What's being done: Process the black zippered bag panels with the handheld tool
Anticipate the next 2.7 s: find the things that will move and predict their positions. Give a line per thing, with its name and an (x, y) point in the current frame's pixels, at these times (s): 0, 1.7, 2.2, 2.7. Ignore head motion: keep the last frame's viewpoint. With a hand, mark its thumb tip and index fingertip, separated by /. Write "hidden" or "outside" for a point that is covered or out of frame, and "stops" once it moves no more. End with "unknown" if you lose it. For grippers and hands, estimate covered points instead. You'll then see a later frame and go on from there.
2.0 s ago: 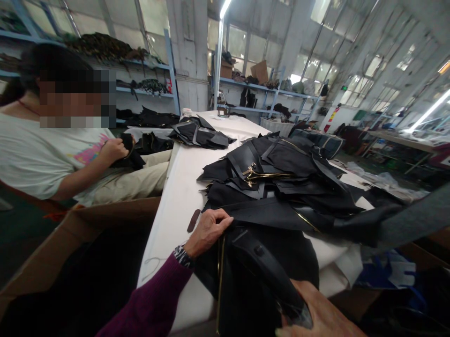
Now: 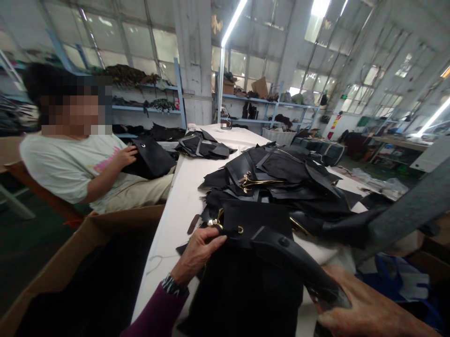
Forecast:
black handheld trimming tool with hose: (295, 262) hidden hidden (352, 278)
black bag panel with gold zipper: (250, 271) hidden hidden (280, 269)

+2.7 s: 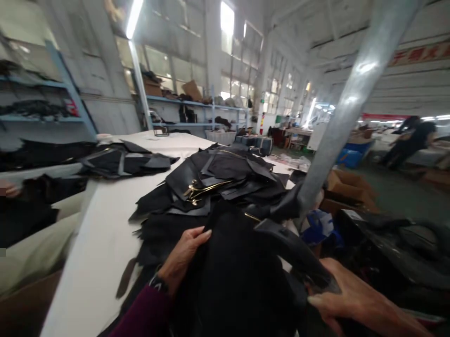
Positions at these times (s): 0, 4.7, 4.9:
black handheld trimming tool with hose: (295, 253) (227, 245) (208, 256)
black bag panel with gold zipper: (243, 276) (205, 286) (202, 292)
left hand: (215, 230)/(218, 233) (161, 250)/(165, 253) (165, 252)/(170, 250)
right hand: (309, 299)/(306, 300) (232, 283)/(235, 278) (220, 297)/(221, 290)

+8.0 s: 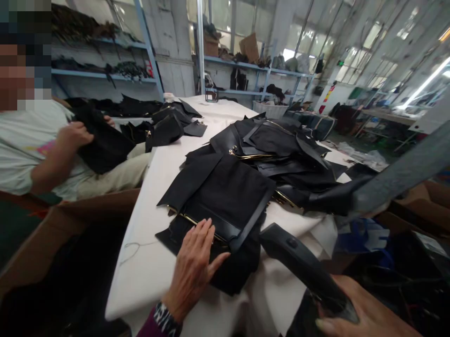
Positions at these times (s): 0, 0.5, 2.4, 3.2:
black handheld trimming tool with hose: (299, 246) (260, 252) (240, 225) (209, 221)
black bag panel with gold zipper: (219, 197) (209, 196) (218, 194) (229, 194)
left hand: (225, 249)/(217, 226) (221, 250)/(215, 225) (182, 203)/(186, 201) (181, 206)/(189, 205)

